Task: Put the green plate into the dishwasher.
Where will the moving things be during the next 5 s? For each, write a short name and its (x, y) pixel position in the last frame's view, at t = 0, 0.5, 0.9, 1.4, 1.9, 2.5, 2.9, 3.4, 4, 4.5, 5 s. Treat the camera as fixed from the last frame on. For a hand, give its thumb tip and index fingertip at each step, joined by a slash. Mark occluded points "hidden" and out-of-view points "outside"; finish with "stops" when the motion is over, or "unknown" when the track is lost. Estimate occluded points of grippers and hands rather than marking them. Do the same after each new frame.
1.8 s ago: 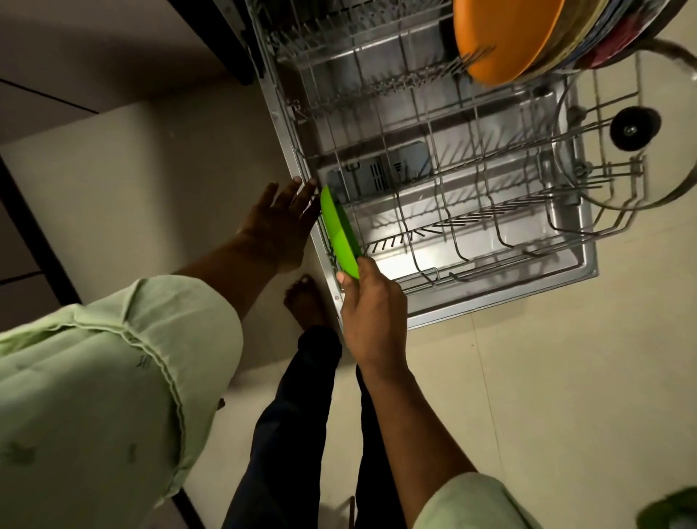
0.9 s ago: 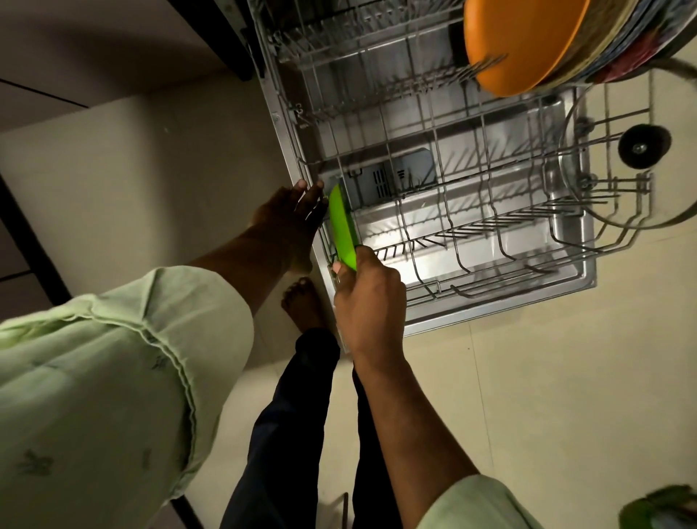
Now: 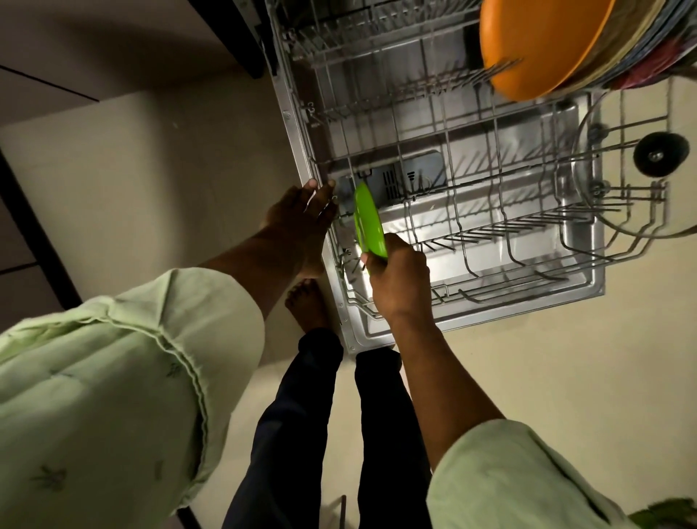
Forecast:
small green plate: (369, 222) (371, 232) (374, 247) stops
left hand: (321, 263)/(338, 193) (327, 267)/(326, 205) (344, 323)/(303, 246) unknown
right hand: (366, 251)/(375, 250) (360, 270)/(393, 236) (364, 314)/(387, 243) unknown

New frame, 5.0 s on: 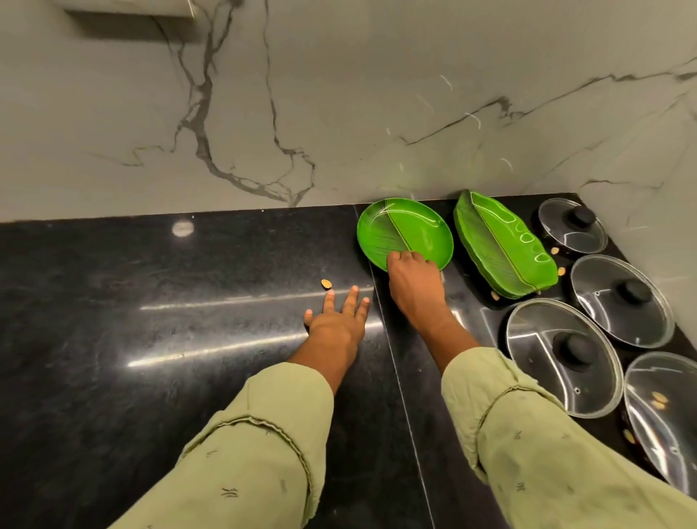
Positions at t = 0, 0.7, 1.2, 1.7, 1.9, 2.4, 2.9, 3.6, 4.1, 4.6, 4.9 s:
round green leaf-pattern plate: (405, 235) (413, 292) (457, 356) outside outside outside hidden hidden hidden outside outside
left hand: (332, 359)/(364, 296) (318, 388)/(360, 295) (366, 410)/(363, 337) outside/(301, 484) outside outside unknown
right hand: (405, 273)/(399, 265) (421, 343)/(417, 343) (447, 439)/(439, 441) outside outside outside unknown

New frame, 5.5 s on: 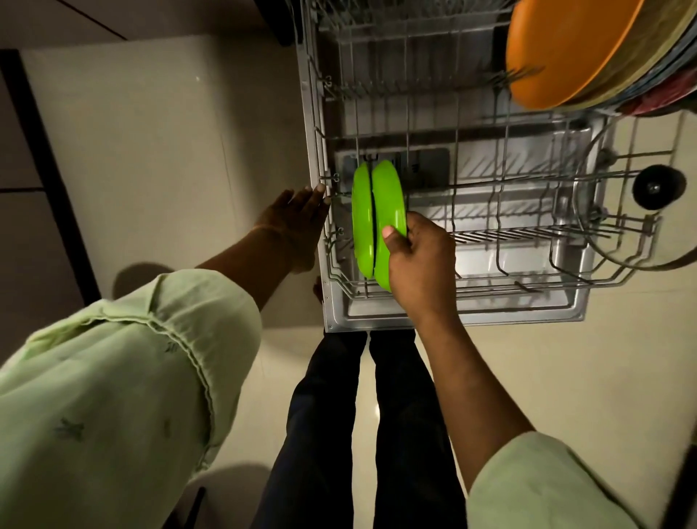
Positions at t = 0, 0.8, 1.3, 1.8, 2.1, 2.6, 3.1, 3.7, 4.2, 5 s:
round green leaf-pattern plate: (389, 225) (398, 234) (404, 227) (401, 234) (397, 234) (397, 226) (404, 227) (409, 217) (408, 222) (404, 202)
left hand: (310, 248)/(328, 193) (323, 255)/(328, 190) (327, 256)/(329, 191) (327, 256)/(328, 192) (328, 255)/(327, 191) (330, 256)/(328, 191) stops
right hand: (387, 225)/(384, 229) (393, 222)/(391, 234) (396, 207)/(395, 213) (390, 217)/(388, 217) (381, 220)/(377, 216) (384, 203)/(382, 203) (388, 201)/(385, 202) (392, 190)/(397, 200) (393, 205)/(402, 195) (388, 249)/(420, 201)

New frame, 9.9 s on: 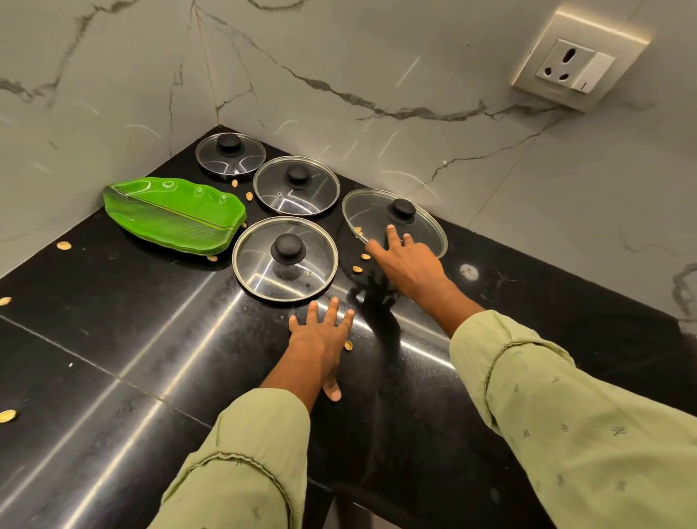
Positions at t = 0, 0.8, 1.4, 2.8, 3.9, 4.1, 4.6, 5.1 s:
large glass lid with black knob: (394, 225) (441, 235) (468, 331) outside hidden outside outside outside
left hand: (331, 394)/(348, 307) (328, 394)/(349, 306) (395, 414)/(376, 352) outside unknown
right hand: (393, 263)/(375, 238) (491, 262)/(482, 261) (530, 406)/(526, 395) outside unknown

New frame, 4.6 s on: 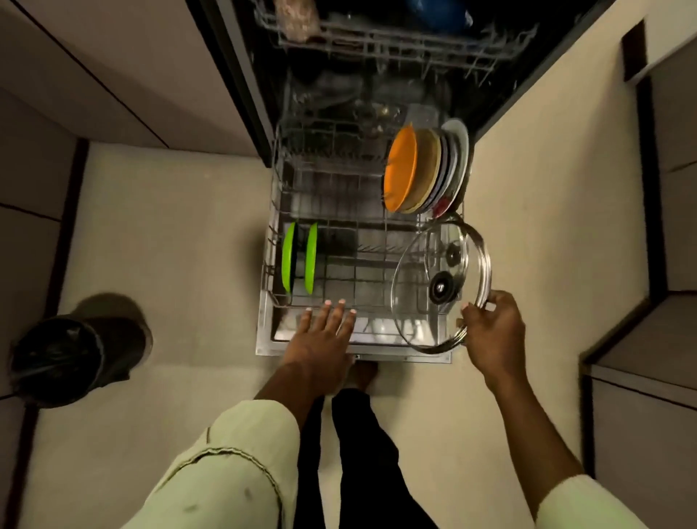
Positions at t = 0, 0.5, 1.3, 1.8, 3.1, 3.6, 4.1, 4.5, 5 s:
large glass lid with black knob: (440, 287) (435, 264) (442, 256) (442, 259) (424, 257) (420, 262) (420, 267) (420, 267) hidden
left hand: (352, 348)/(351, 303) (375, 332)/(378, 291) (377, 347)/(379, 294) (383, 345)/(379, 295) (380, 348)/(380, 296) (374, 337)/(380, 294) (356, 305)/(355, 271) (316, 290)/(304, 246) outside
right hand: (462, 305)/(473, 299) (447, 269)/(455, 267) (458, 256)/(467, 255) (457, 256)/(468, 256) (437, 254)/(443, 250) (427, 272)/(444, 252) (385, 289)/(401, 266) (342, 285)/(364, 250) (107, 200)/(127, 74)

